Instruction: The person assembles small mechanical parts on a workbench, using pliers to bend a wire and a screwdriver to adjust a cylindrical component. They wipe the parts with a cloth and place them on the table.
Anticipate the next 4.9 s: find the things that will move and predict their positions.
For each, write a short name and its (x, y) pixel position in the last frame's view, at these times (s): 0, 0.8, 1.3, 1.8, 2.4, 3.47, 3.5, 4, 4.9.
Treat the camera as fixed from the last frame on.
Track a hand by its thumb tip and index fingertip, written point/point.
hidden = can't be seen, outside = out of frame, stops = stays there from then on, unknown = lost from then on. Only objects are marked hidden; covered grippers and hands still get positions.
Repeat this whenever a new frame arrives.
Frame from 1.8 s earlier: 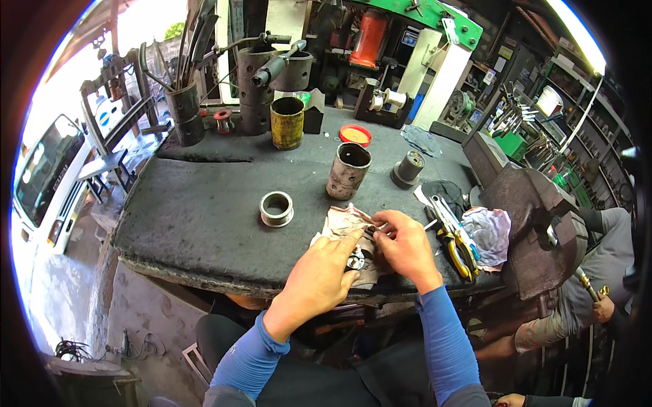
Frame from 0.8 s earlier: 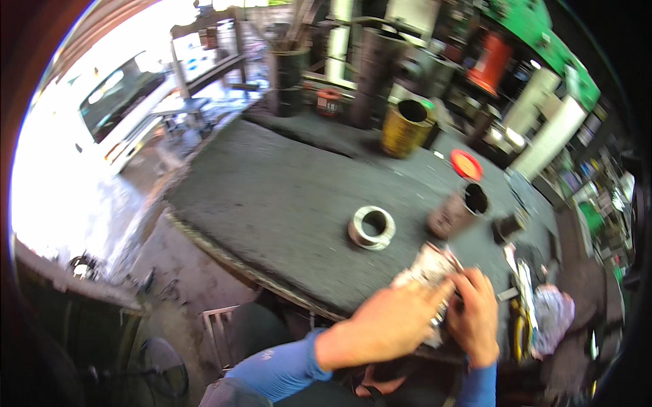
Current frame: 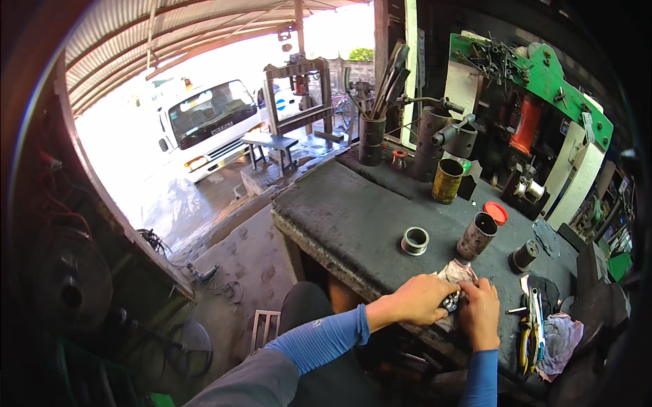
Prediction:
left hand: (442, 314)/(454, 289) (443, 309)/(466, 284) (439, 312)/(461, 280) (476, 235)/(480, 213) (451, 151)/(434, 151) (452, 143)/(437, 152) (452, 139)/(437, 150) (451, 130)/(435, 134) (436, 305)/(449, 287)
right hand: (467, 298)/(461, 284) (465, 292)/(462, 281) (458, 298)/(458, 283) (462, 299)/(462, 280) (459, 299)/(460, 281) (456, 299)/(457, 284) (456, 297)/(457, 282) (456, 297)/(458, 282) (496, 323)/(501, 314)

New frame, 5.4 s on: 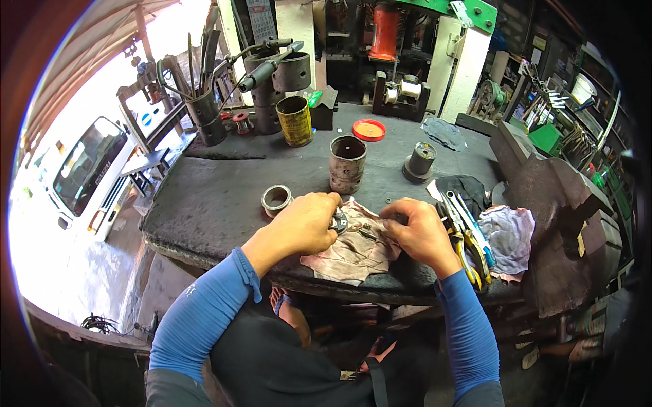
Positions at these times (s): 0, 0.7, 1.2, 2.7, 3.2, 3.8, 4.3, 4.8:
left hand: (328, 231)/(334, 207) (354, 221)/(358, 201) (352, 203)/(357, 199) (364, 219)/(367, 221) (366, 225)/(367, 217) (362, 231)/(365, 220) (365, 230)/(369, 220) (359, 232)/(367, 221)
right hand: (388, 224)/(384, 215) (379, 230)/(378, 221) (370, 244)/(374, 234) (380, 229)/(375, 223) (370, 229)/(369, 232) (371, 231)/(368, 231) (373, 226)/(370, 229) (368, 236)/(368, 230)

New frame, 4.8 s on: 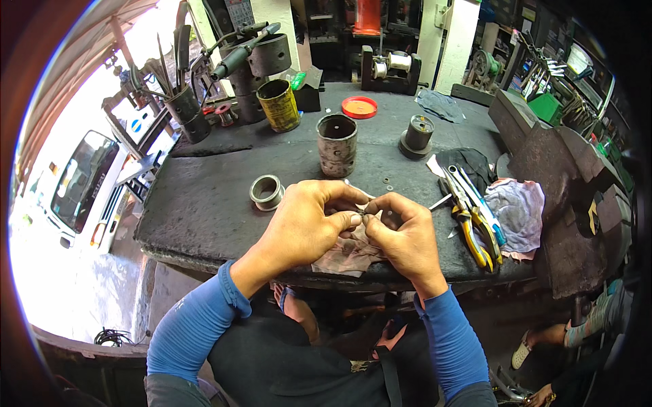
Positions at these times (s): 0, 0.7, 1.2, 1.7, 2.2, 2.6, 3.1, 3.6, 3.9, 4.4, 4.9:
small metal contact plunger: (363, 214) (366, 212) (367, 215) (368, 219) (358, 236) (351, 248) (356, 236) (355, 244) (357, 245) (366, 250) (365, 250)
left hand: (356, 219)/(363, 205) (355, 226)/(358, 213) (338, 234)/(343, 218) (364, 215)/(365, 207) (348, 256)/(344, 248) (355, 256)/(352, 242) (351, 246)/(348, 223) (353, 249)/(347, 222) (359, 253)/(354, 225) (368, 257)/(364, 243) (368, 257)/(363, 247)
right hand: (367, 221)/(366, 215) (371, 217)/(372, 214) (389, 217)/(382, 209) (364, 230)/(375, 184) (393, 179)/(395, 174) (386, 177)/(391, 173) (365, 229)/(363, 226) (365, 244)/(361, 233) (368, 245)/(365, 231) (371, 204)/(365, 197) (368, 213)/(366, 202)

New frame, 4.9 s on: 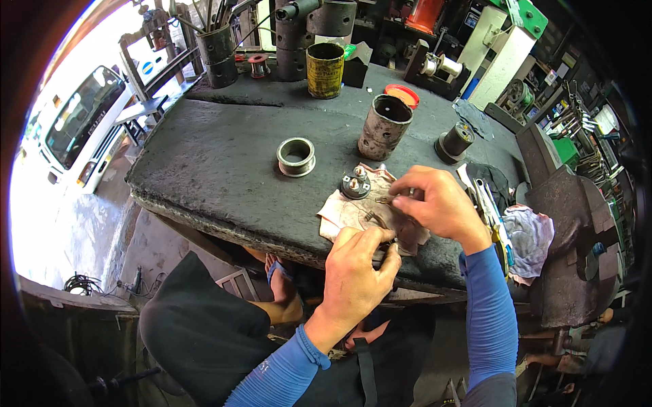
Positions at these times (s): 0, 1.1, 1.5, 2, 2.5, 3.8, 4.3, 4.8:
tiny metal washer: (422, 184) (422, 184) (422, 184) (422, 184) (422, 184) (422, 184) (426, 184) (416, 221)
right hand: (398, 204)/(396, 192) (401, 247)/(400, 229) (399, 248)/(397, 231) (402, 251)/(401, 237) (414, 224)/(409, 215) (413, 238)/(413, 228) (431, 188)/(429, 181) (419, 223)/(419, 219)

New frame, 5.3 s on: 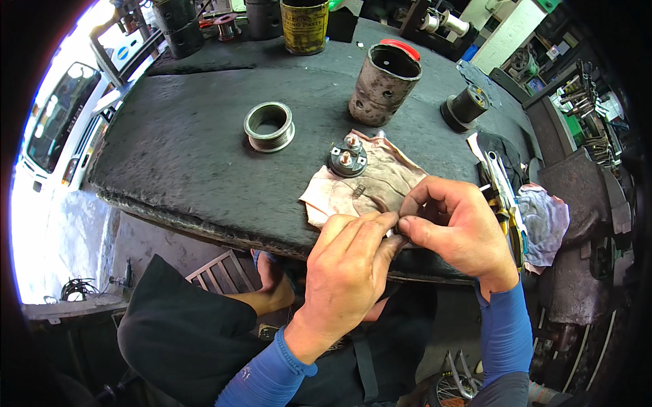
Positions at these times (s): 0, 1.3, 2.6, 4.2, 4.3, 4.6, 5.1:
yellow and black long-nose pliers: (504, 216) (504, 216) (504, 216) (504, 216) (504, 216) (504, 216) (501, 229)
small metal contact plunger: (391, 232) (402, 242) (385, 230) (385, 234) (386, 234) (384, 232) (371, 230)
left hand: (392, 241)/(393, 216) (395, 249)/(401, 227) (377, 243)/(381, 218) (379, 247)/(381, 224) (379, 247)/(381, 223) (378, 244)/(383, 221) (367, 240)/(373, 220)
right hand: (403, 228)/(403, 221) (427, 206)/(421, 197) (403, 233)/(404, 217) (400, 231)/(414, 215) (402, 229)/(413, 213) (497, 218)/(508, 204) (502, 262)/(522, 250)

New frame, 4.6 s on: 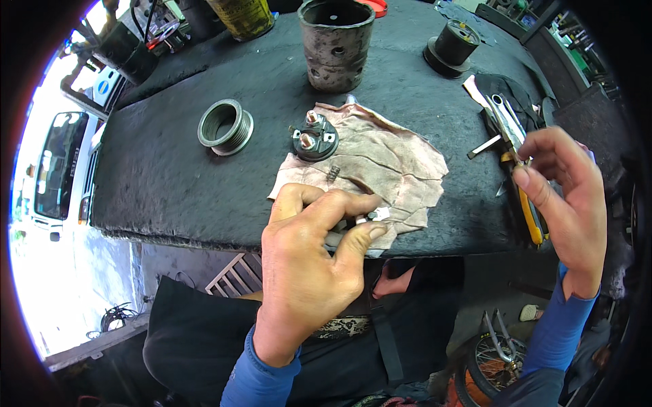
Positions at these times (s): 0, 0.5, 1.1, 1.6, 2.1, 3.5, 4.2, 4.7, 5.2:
yellow and black long-nose pliers: (522, 183) (525, 188) (539, 93) (494, 80) (429, 116) (469, 107) (430, 122) (444, 124) (434, 120)
small metal contact plunger: (374, 215) (359, 215) (357, 209) (373, 210) (371, 211) (375, 209) (373, 210) (374, 208) (370, 205)
left hand: (370, 230)/(370, 202) (357, 227)/(358, 203) (346, 222)/(348, 200) (363, 227)/(361, 201) (365, 228)/(360, 205) (373, 225)/(371, 199) (361, 225)/(361, 204) (360, 224)/(365, 202) (365, 218)/(365, 195)
right hand: (513, 179)/(525, 160) (526, 227)/(547, 212) (538, 44)/(529, 36) unknown

